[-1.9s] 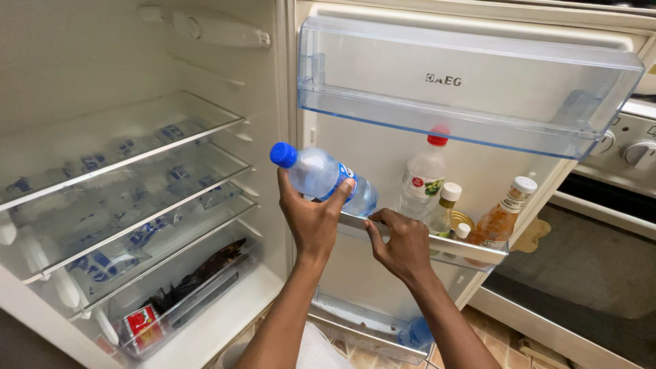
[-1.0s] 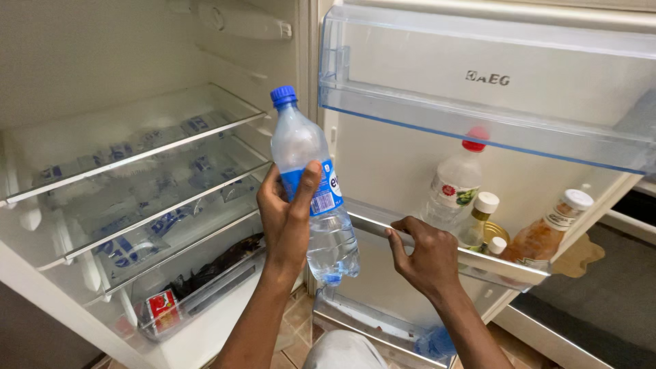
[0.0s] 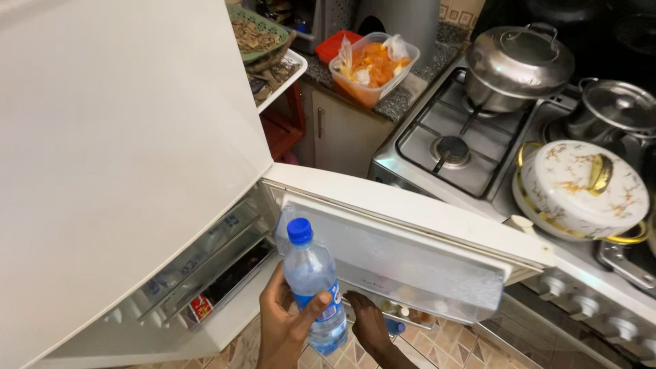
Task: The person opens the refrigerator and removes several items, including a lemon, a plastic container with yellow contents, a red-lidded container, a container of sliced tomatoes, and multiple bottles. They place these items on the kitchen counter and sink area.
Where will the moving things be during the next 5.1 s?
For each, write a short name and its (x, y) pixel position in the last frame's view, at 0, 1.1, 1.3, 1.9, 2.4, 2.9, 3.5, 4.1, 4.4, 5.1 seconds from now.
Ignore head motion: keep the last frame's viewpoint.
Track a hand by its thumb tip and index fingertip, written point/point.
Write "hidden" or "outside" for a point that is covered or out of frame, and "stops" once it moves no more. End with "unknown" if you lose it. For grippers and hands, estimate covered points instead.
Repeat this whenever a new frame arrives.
blue-capped water bottle: (315, 289) outside outside hidden hidden hidden hidden hidden hidden hidden
white refrigerator door with clear shelves: (405, 261) hidden hidden hidden hidden hidden outside outside outside outside

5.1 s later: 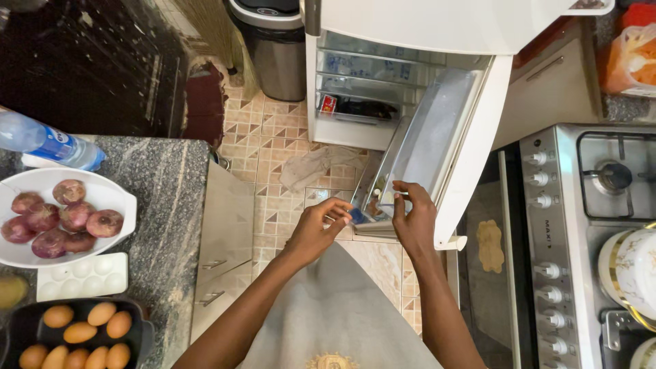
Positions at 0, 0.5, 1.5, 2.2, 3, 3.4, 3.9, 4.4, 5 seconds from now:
red-capped clear vinegar bottle: hidden hidden (440, 193) (442, 193) (413, 170) (391, 171) (335, 196) (253, 268) (122, 329)
white refrigerator door with clear shelves: (441, 149) (480, 178) (467, 190) (474, 191) (476, 192) (472, 191) (451, 198) (431, 218) (342, 267)
left hand: (347, 219)/(352, 207) (363, 248)/(365, 237) (424, 200)/(430, 181) (430, 201)/(442, 186) (414, 175)/(407, 156) (389, 164)/(382, 154) (344, 205)/(331, 181) (278, 270)/(255, 241) (181, 307)/(147, 278)
right hand: (398, 193)/(396, 183) (394, 251)/(395, 234) (446, 223)/(458, 207) (449, 224)/(460, 211) (451, 226)/(459, 215) (450, 225)/(456, 212) (435, 232)/(440, 217) (421, 239)/(430, 220) (225, 293)/(219, 252)

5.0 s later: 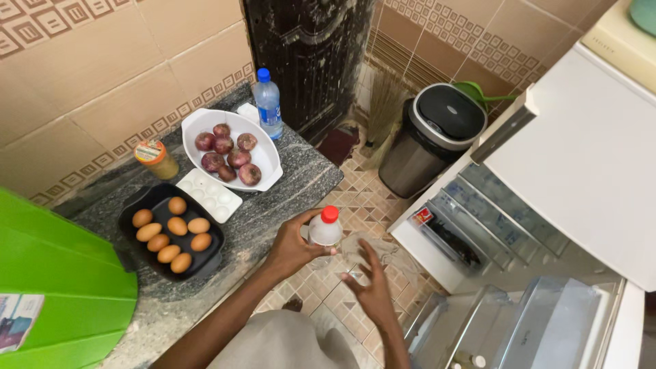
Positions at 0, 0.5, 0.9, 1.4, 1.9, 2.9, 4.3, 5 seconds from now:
blue-capped water bottle: (268, 105) (268, 105) (266, 94) (260, 88) (259, 96) (245, 89) stops
red-capped clear vinegar bottle: (325, 229) (331, 173) (304, 125) (287, 108) (280, 110) (267, 106) stops
white refrigerator door with clear shelves: (543, 328) (543, 328) hidden hidden hidden (486, 181) (555, 275) (558, 327)
left hand: (337, 254)/(328, 212) (280, 120)/(259, 100) (271, 96)/(255, 70) (262, 81)/(248, 60) (255, 91)/(246, 60) (347, 147)/(344, 144) (444, 276)/(442, 275) (450, 323)/(452, 321)
right hand: (341, 276)/(362, 241) (307, 185)/(316, 174) (288, 131)/(296, 121) (269, 109)/(280, 95) (263, 107)/(275, 93) (418, 204)/(434, 191) (455, 292)/(465, 288) (490, 343)/(516, 335)

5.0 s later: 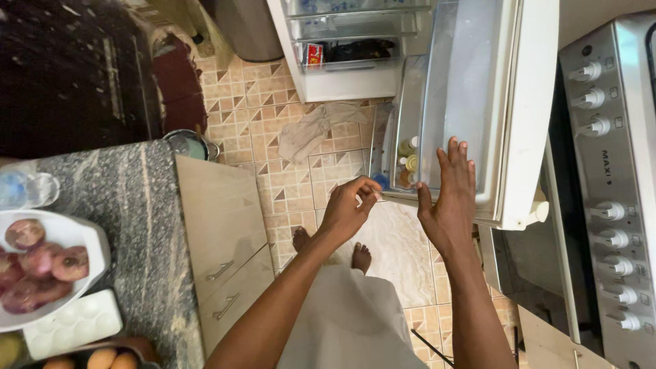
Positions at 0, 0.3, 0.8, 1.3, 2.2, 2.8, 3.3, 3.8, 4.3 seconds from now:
white-capped bottle with green label: (408, 147) (408, 147) (413, 150) (405, 139) (305, 149) (244, 224) (136, 295) (104, 312) (88, 324)
white refrigerator door with clear shelves: (466, 113) (464, 113) (469, 111) (474, 107) (482, 103) (445, 126) (361, 189) stops
left hand: (376, 195)/(377, 190) (397, 158)/(397, 142) (413, 157)/(419, 137) (410, 145)/(411, 133) (291, 145)/(288, 138) (240, 234)/(232, 219) (114, 321)/(103, 311) (54, 365)/(40, 356) outside/(13, 365)
right hand: (422, 183)/(439, 149) (426, 180)/(445, 149) (434, 181)/(450, 153) (437, 180)/(451, 155) (436, 184)/(452, 153) (436, 194)/(445, 163) (304, 221)/(299, 192) (90, 348)/(70, 331) (58, 368)/(26, 355)

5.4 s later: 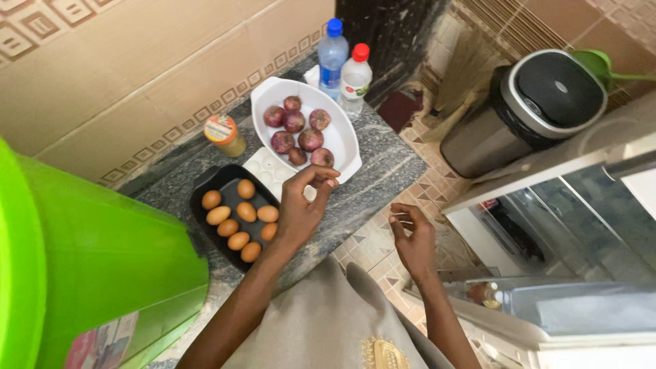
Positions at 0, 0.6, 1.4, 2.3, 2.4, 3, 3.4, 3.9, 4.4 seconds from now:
tiny white-capped essence bottle: (547, 360) (547, 360) (547, 360) (547, 360) (547, 360) (547, 360) (529, 365) (538, 363) (567, 354)
white refrigerator door with clear shelves: (548, 318) (619, 289) (631, 310) outside outside outside outside outside outside
left hand: (330, 182)/(335, 174) (445, 225)/(450, 220) (479, 261)/(482, 257) (525, 366)/(533, 365) (527, 368)/(534, 368) outside/(533, 363) (504, 361)/(516, 358) (518, 358)/(526, 357) (550, 341)/(544, 342)
right hand: (391, 218)/(394, 206) (519, 253)/(541, 241) (526, 283)/(541, 273) outside outside outside outside outside outside

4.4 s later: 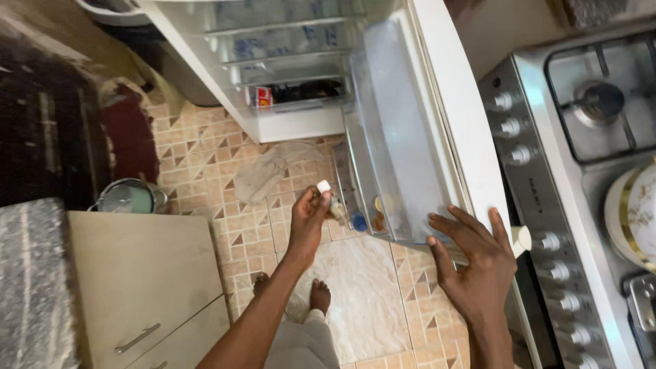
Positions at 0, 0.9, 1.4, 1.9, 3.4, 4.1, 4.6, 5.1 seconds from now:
tiny white-capped essence bottle: (330, 200) outside outside outside outside outside stops
white refrigerator door with clear shelves: (420, 138) (402, 124) (402, 124) (402, 124) (402, 124) (295, 94) (295, 91) (306, 88)
left hand: (328, 192)/(334, 194) outside/(112, 362) outside outside outside outside outside outside
right hand: (432, 234)/(432, 221) outside outside outside outside (71, 229)/(37, 189) (86, 231)/(63, 192) (110, 262)/(89, 238)

